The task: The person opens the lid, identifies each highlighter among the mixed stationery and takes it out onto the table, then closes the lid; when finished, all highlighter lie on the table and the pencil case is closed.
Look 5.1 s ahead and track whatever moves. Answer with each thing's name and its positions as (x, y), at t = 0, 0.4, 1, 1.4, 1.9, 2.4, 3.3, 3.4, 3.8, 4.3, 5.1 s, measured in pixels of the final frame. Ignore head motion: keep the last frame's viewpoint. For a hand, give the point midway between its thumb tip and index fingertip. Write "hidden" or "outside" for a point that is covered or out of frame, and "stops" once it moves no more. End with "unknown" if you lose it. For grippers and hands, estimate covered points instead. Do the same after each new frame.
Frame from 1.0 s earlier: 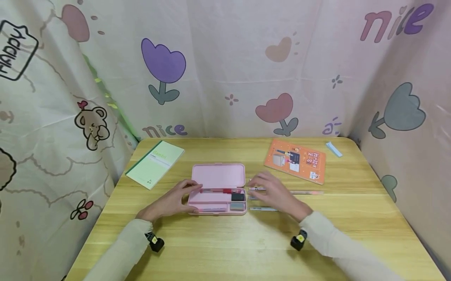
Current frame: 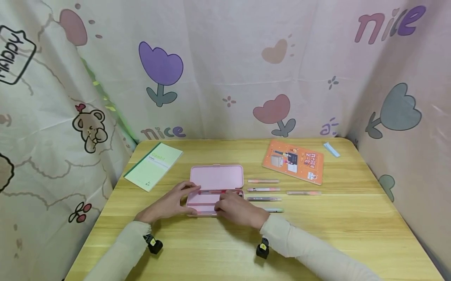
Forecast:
pink and purple highlighter: (207, 211) (211, 203) (291, 192) (304, 203) stops
right hand: (211, 216) (220, 203) (298, 196) (311, 205) (311, 205) (311, 206) (310, 206) (310, 204) (293, 188) (245, 181) (234, 175)

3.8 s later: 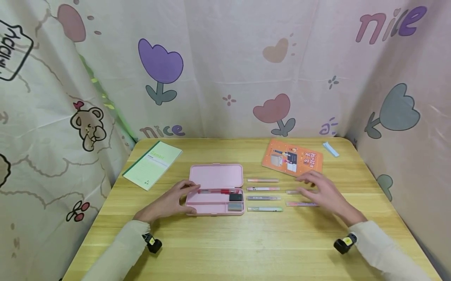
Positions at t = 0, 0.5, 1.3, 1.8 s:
right hand: (293, 187) (245, 181) (234, 174) (233, 180)

